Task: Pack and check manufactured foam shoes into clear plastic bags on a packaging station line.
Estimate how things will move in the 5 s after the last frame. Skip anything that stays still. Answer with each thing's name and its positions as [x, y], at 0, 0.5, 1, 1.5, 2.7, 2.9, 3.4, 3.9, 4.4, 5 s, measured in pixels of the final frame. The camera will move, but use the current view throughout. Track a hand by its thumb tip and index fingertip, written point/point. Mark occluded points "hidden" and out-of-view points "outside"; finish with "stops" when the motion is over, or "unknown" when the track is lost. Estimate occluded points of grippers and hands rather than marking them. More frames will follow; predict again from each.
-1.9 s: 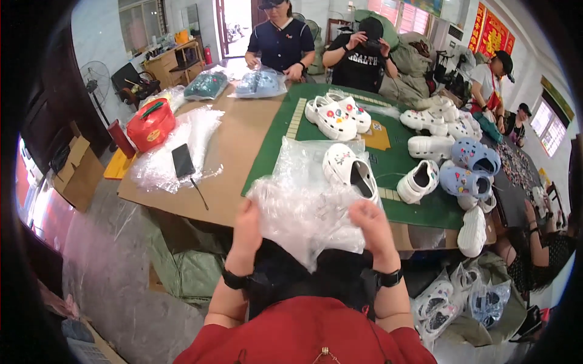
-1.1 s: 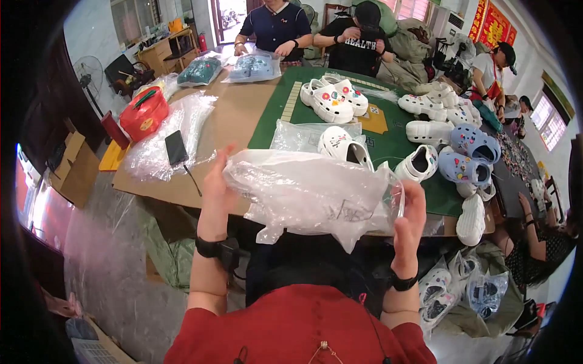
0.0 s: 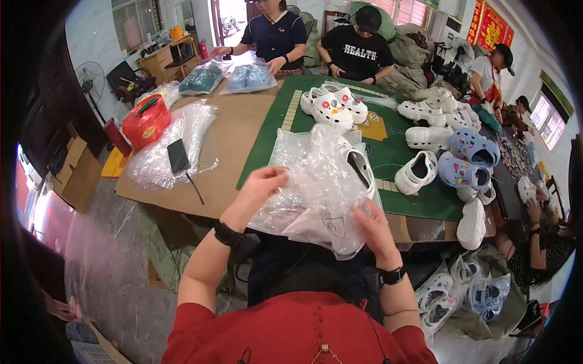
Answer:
clear plastic shoe bag: [321, 193] [301, 179] [303, 185] [298, 181] [298, 183] [309, 183] [324, 165] [321, 173] [320, 167] [300, 170]
white foam clog with charms: [355, 169] [355, 169] [355, 169] [355, 169] [381, 157] [408, 167] [343, 251] [339, 264] [339, 243] [326, 237]
white foam clog with charms: [416, 172] [416, 172] [416, 172] [418, 170] [402, 148] [432, 150] [356, 202] [354, 223] [371, 212] [356, 201]
left hand: [283, 172]/[284, 167] [238, 139]/[226, 121] [278, 238]/[279, 204] [274, 225]/[277, 208] [278, 212]/[281, 203] [305, 194]/[306, 184] [323, 205]/[331, 196] [320, 189]/[318, 187] [328, 211]/[333, 206] [336, 226]/[346, 221]
right hand: [357, 209]/[352, 196] [357, 193]/[357, 192] [361, 190]/[366, 184] [398, 175]/[406, 172] [398, 163]/[403, 166] [426, 180]/[427, 174] [368, 249]/[362, 231] [362, 258]/[374, 250] [359, 240]/[373, 239] [345, 239]/[353, 233]

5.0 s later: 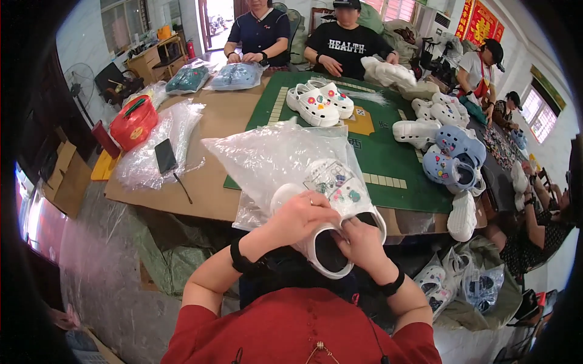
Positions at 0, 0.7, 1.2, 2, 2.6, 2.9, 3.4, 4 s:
clear plastic shoe bag: [287, 166] [294, 152] [300, 170] [301, 170] [308, 183] stops
white foam clog with charms: [314, 232] [296, 187] [287, 189] [281, 167] [284, 168] [282, 175] stops
white foam clog with charms: [344, 196] [338, 177] [327, 186] [322, 168] [328, 165] [328, 173] stops
left hand: [324, 221]/[334, 216] [316, 223]/[325, 218] [284, 223]/[278, 199] [286, 196]/[262, 165] [257, 211]/[255, 194] [253, 231]/[254, 202] [251, 236]/[251, 218] [247, 215]/[245, 201]
right hand: [335, 234]/[342, 228] [320, 212]/[324, 207] [333, 231]/[332, 210] [329, 204]/[346, 182] [370, 203]/[377, 195] [367, 223]/[372, 209] [373, 230]/[368, 220] [369, 210]/[376, 203]

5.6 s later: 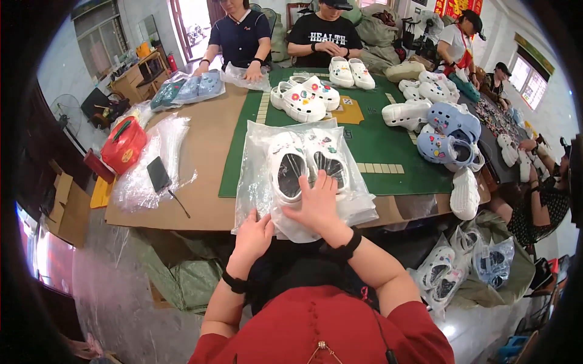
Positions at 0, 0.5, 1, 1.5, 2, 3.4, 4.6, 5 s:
clear plastic shoe bag: [308, 177] [309, 179] [314, 178] [383, 182] [534, 220] [522, 153] stops
white foam clog with charms: [289, 167] [294, 168] [292, 169] [359, 163] [510, 225] [500, 261] stops
white foam clog with charms: [327, 162] [329, 163] [331, 166] [397, 175] [527, 230] [513, 258] stops
blue foam clog with charms: [445, 148] [445, 148] [445, 148] [445, 148] [445, 148] [442, 147] [365, 177] [365, 177]
blue foam clog with charms: [454, 121] [454, 121] [454, 121] [454, 121] [454, 121] [452, 122] [406, 158] [396, 164]
left hand: [270, 225]/[268, 215] [276, 227]/[271, 216] [272, 230]/[266, 217] [268, 230]/[264, 215] [263, 231]/[260, 215] [269, 241]/[264, 222] [275, 232]/[270, 216] [273, 232]/[268, 217]
right hand: [286, 210]/[304, 178] [291, 209]/[306, 184] [287, 206]/[305, 182] [340, 210]/[371, 195] [512, 221]/[526, 226] [462, 153]/[476, 118] [414, 171]/[415, 174] [419, 175]/[420, 165]

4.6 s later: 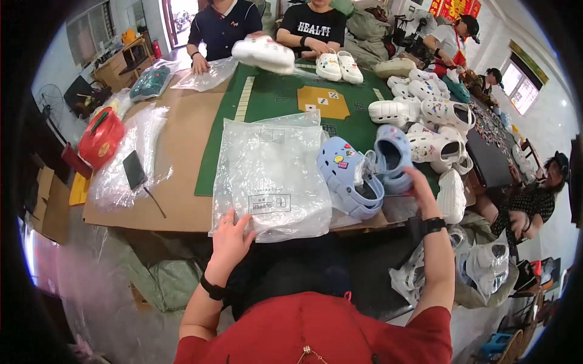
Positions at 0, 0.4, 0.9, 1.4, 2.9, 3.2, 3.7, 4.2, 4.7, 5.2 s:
blue foam clog with charms: [349, 177] [349, 177] [349, 177] [369, 154] [348, 183] [348, 183] [348, 183] [348, 183] [362, 180] [370, 174]
blue foam clog with charms: [393, 159] [383, 166] [389, 169] [389, 169] [389, 169] [389, 169] [389, 169] [389, 169] [388, 161] [395, 152]
clear plastic shoe bag: [366, 167] [366, 167] [362, 171] [397, 139] [284, 175] [282, 175] [274, 179] [272, 182] [280, 179] [279, 181]
left hand: [253, 233]/[248, 216] [251, 233]/[245, 217] [263, 227]/[260, 205] [282, 236]/[283, 210] [230, 210]/[225, 191] [239, 202]/[228, 183] [221, 208]/[210, 186] [225, 206]/[220, 202] [241, 220]/[235, 200] [257, 210]/[261, 193]
right hand: [400, 173]/[400, 175] [405, 176]/[407, 167] [362, 179]/[365, 167] [402, 128]/[406, 129] [353, 124]/[347, 128] [333, 122]/[321, 125] [318, 141]/[332, 132] [334, 194]/[329, 168] [376, 175]/[393, 162] [395, 171]/[397, 164]

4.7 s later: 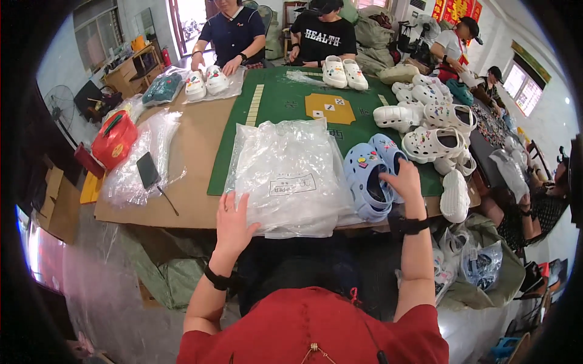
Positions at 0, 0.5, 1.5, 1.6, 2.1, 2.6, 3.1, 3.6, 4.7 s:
blue foam clog with charms: [367, 180] [374, 175] [319, 247] [321, 238] [316, 251] [289, 202] [276, 210] [277, 206] [258, 179]
blue foam clog with charms: [392, 162] [398, 153] [335, 203] [342, 197] [325, 195] [318, 168] [310, 185] [311, 186] [287, 183]
clear plastic shoe bag: [290, 180] [289, 182] [290, 162] [295, 158] [281, 172] [268, 142] [272, 167] [280, 169] [279, 184]
left hand: [252, 219]/[247, 199] [268, 209]/[272, 193] [288, 193]/[291, 188] [286, 195]/[291, 190] [307, 218]/[315, 210] [301, 216]/[307, 210] [282, 253]/[253, 203] [289, 256]/[255, 201] [251, 212]/[236, 195]
right hand: [381, 176]/[397, 163] [399, 173]/[401, 166] [349, 231]/[351, 224] [350, 228]/[354, 221] [337, 230]/[338, 217] [310, 199]/[317, 188] [336, 212]/[341, 176] [331, 228]/[330, 175] [330, 206]/[340, 203]

